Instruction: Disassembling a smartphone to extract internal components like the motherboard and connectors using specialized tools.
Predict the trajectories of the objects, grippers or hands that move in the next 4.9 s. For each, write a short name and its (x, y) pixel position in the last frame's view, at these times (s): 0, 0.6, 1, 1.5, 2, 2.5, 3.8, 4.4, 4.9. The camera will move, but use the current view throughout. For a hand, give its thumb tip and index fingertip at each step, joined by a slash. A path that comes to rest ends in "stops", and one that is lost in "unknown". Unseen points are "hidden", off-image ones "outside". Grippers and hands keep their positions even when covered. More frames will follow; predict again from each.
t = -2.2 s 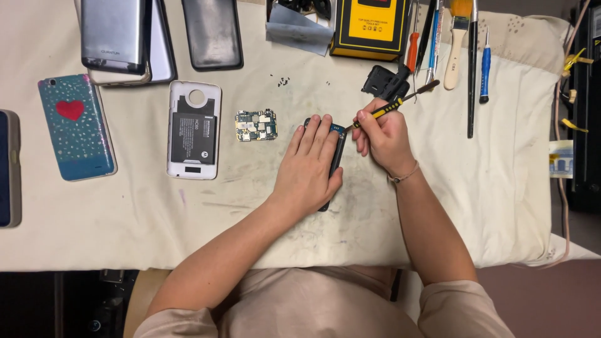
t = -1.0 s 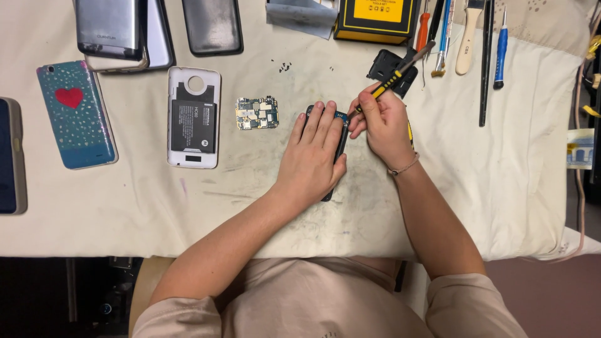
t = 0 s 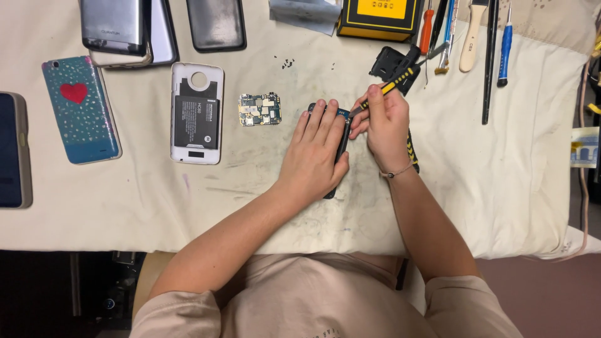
black smartphone chassis: (326, 150) (325, 151) (325, 151) (320, 145) (302, 137) stops
yellow and black double-ended pry tool: (396, 81) (395, 80) (397, 82) (407, 87) (391, 162) (392, 165) (385, 170) (381, 178) (394, 177)
small blue circuit board: (338, 113) (338, 113) (338, 113) (344, 120) (342, 135) stops
left hand: (346, 154)/(342, 116) (346, 155)/(345, 119) (345, 155)/(345, 119) (339, 161)/(348, 124) (333, 158)/(342, 147) stops
right hand: (376, 83)/(364, 97) (369, 88)/(360, 101) (370, 90)/(362, 103) (387, 92)/(379, 96) (375, 160)/(365, 142) (364, 159)/(353, 158) (355, 162)/(359, 164) (355, 165)/(350, 165) (360, 164)/(357, 160)

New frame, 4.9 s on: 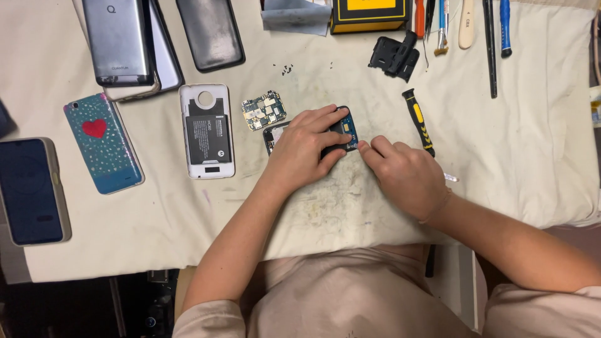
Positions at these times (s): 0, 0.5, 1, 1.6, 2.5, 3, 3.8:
yellow and black double-ended pry tool: (406, 162) (396, 164) (376, 160) (365, 161) (381, 150) (386, 159) (387, 169)
left hand: (342, 153)/(349, 140) (344, 151)/(348, 143) (343, 153)/(347, 139) (343, 152)/(348, 137) (339, 158)/(341, 113) (339, 155)/(345, 135) (339, 156)/(342, 136)
right hand: (370, 155)/(367, 151) (366, 153)/(367, 151) (362, 153)/(358, 134) (358, 149)/(358, 144) (366, 139)/(366, 126) (367, 150)/(361, 147) (358, 154)/(364, 158)

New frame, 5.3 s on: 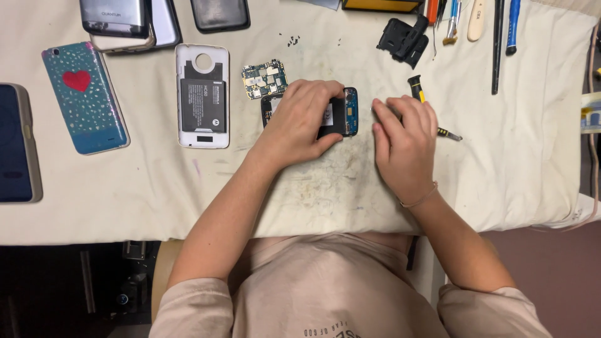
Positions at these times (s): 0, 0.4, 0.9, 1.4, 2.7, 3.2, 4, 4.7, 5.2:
black smartphone chassis: (310, 115) (313, 114) (295, 92) (275, 84) (272, 89) (272, 87) (266, 81) (269, 78) (275, 83)
yellow and black double-ended pry tool: (423, 125) (409, 123) (409, 123) (429, 55) (386, 25) (366, 21) (338, 55) (339, 61) (361, 42)
small blue circuit board: (351, 111) (357, 109) (333, 76) (296, 59) (297, 64) (297, 62) (287, 54) (294, 42) (314, 40)
left hand: (340, 138)/(342, 94) (347, 136)/(347, 103) (337, 102)/(311, 61) (317, 83)/(262, 30) (313, 81)/(259, 28) (314, 77)/(266, 28) (303, 68)/(248, 25) (307, 72)/(245, 19) (315, 77)/(264, 32)
right hand: (377, 121)/(375, 101) (357, 115)/(364, 94) (364, 87)/(367, 70) (479, 40)/(461, 42) (389, 19)/(396, 21) (371, 13)/(373, 13) (311, 65)/(309, 43) (316, 54)/(323, 29) (330, 42)/(329, 27)

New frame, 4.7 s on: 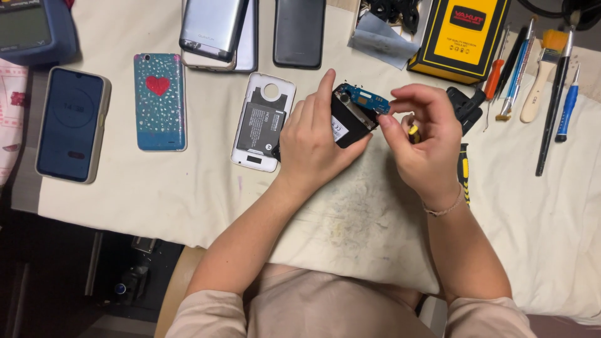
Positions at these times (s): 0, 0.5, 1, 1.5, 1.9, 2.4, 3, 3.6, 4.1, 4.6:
black smartphone chassis: (333, 125) (338, 130) (341, 132) (337, 131) (348, 154) (366, 147) (384, 159) (383, 163) (401, 155) (371, 140)
yellow and black double-ended pry tool: (413, 131) (436, 118) (444, 120) (436, 122) (456, 97) (545, 135) (531, 200) stops
small blue circuit board: (365, 99) (381, 99) (381, 102) (382, 101) (407, 101) (448, 137) (448, 137) (448, 137) hidden hidden
small brush with clear pinkish handle: (523, 73) (523, 73) (523, 73) (523, 73) (523, 73) (523, 73) (523, 73) (550, 83) (517, 151) (441, 180)
left hand: (368, 125)/(329, 73) (375, 132)/(342, 87) (378, 135)/(346, 90) (373, 133)/(343, 87) (386, 177)/(384, 117) (398, 171)/(410, 114) (405, 189)/(399, 133) (341, 192)/(340, 138) (356, 171)/(374, 133) (345, 120)/(325, 91)
right hand: (384, 114)/(397, 95) (398, 105)/(400, 92) (402, 101)/(403, 107) (401, 103)/(402, 99) (410, 88)/(430, 68) (534, 131)/(531, 116) (518, 94)/(519, 89) (551, 95)/(544, 98) (475, 108)/(485, 107) (391, 146)/(401, 131)

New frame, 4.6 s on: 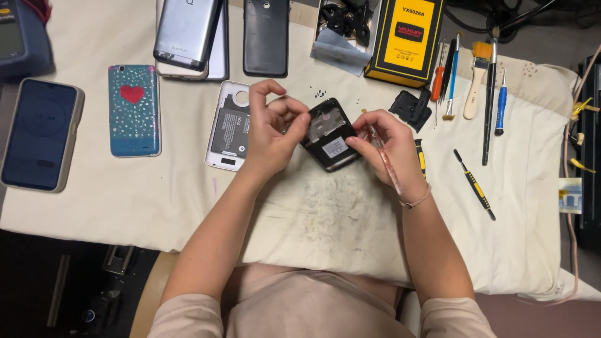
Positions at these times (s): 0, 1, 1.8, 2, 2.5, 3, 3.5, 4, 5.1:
black smartphone chassis: (329, 134) (343, 129) (345, 129) (347, 127) (346, 128) (348, 129) stops
small brush with clear pinkish handle: (385, 160) (396, 135) (389, 131) (385, 131) (379, 127) (382, 132) (380, 129) (375, 136) (363, 146)
left hand: (304, 117)/(284, 91) (328, 86)/(370, 94) (332, 84)/(366, 93) (333, 84)/(366, 93) (334, 87)/(369, 96) (336, 86)/(372, 95) (335, 87)/(373, 95) (335, 89)/(373, 98) (336, 92)/(376, 106)
right hand: (347, 139)/(355, 126) (396, 130)/(400, 110) (387, 143)/(382, 125) (381, 144)/(374, 124) (378, 146)/(369, 125) (376, 145)/(371, 128) (373, 140)/(369, 122) (367, 148)/(362, 131) (357, 154)/(347, 139)

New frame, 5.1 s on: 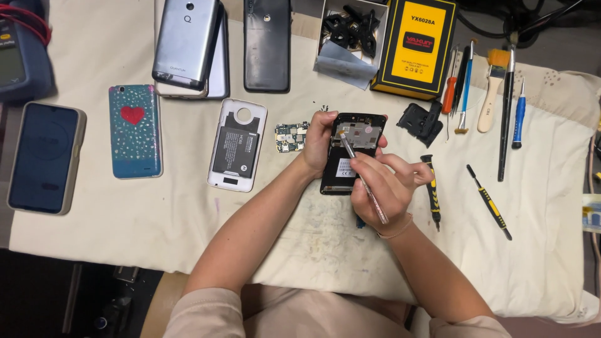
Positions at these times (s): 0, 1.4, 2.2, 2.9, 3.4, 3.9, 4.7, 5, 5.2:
small brush with clear pinkish handle: (364, 180) (362, 186) (391, 175) (395, 169) (394, 176) (399, 180) (396, 174) (393, 174) (385, 172)
left hand: (338, 111)/(381, 125) (344, 102)/(371, 122) (347, 105)/(376, 123) (349, 107)/(375, 123) (349, 104)/(372, 119) (348, 102)/(373, 120) (346, 102)/(376, 123) (348, 101)/(376, 122) (340, 103)/(366, 118)
right hand: (359, 179)/(349, 162) (355, 186)/(345, 172) (385, 175)/(374, 164) (390, 166)/(376, 159) (386, 173)/(377, 162) (391, 172)/(383, 164) (389, 171)/(381, 157) (386, 173)/(378, 158) (381, 170)/(372, 156)

